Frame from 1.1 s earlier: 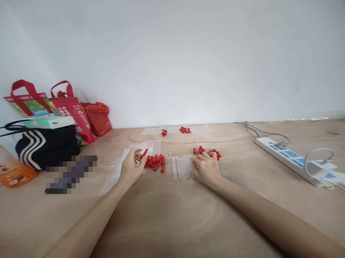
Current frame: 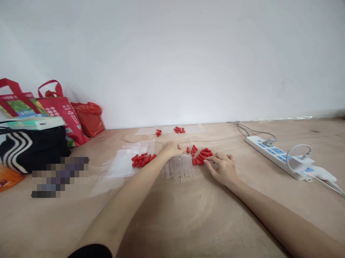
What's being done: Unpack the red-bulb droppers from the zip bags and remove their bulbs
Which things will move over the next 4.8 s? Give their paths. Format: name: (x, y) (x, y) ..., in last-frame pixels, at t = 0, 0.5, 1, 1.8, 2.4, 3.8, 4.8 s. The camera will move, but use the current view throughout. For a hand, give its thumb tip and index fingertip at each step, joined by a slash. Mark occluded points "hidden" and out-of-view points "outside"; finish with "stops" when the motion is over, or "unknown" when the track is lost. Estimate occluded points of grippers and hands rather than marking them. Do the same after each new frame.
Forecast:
red-bulb dropper: (188, 149) (178, 143) (172, 177) (174, 182) (144, 155) hidden hidden
red-bulb dropper: hidden hidden hidden hidden hidden (196, 148) (183, 175)
left hand: (184, 151)/(179, 153) (178, 147)/(175, 151) (166, 179)/(168, 179) (172, 181)/(173, 184) (145, 158)/(148, 151) (182, 177)/(179, 165) (171, 175)/(172, 173)
right hand: (207, 160)/(206, 160) (205, 162)/(203, 159) (185, 176)/(181, 170) (185, 180)/(185, 181) (193, 163)/(189, 161) (197, 147)/(199, 149) (190, 176)/(189, 175)

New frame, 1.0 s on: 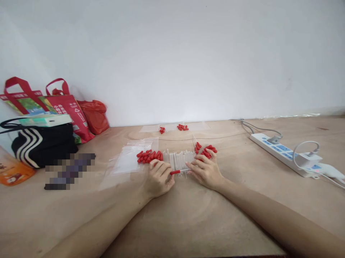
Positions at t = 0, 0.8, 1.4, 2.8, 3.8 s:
red-bulb dropper: (177, 172) (180, 177) (149, 151) hidden hidden
red-bulb dropper: hidden hidden hidden (200, 145) (188, 171)
left hand: (172, 174)/(172, 175) (177, 176)/(177, 179) (150, 154)/(152, 147) (187, 173)/(184, 161) (176, 171)/(177, 168)
right hand: (190, 171)/(185, 165) (190, 175)/(189, 176) (198, 159)/(193, 157) (200, 144)/(202, 146) (194, 171)/(194, 170)

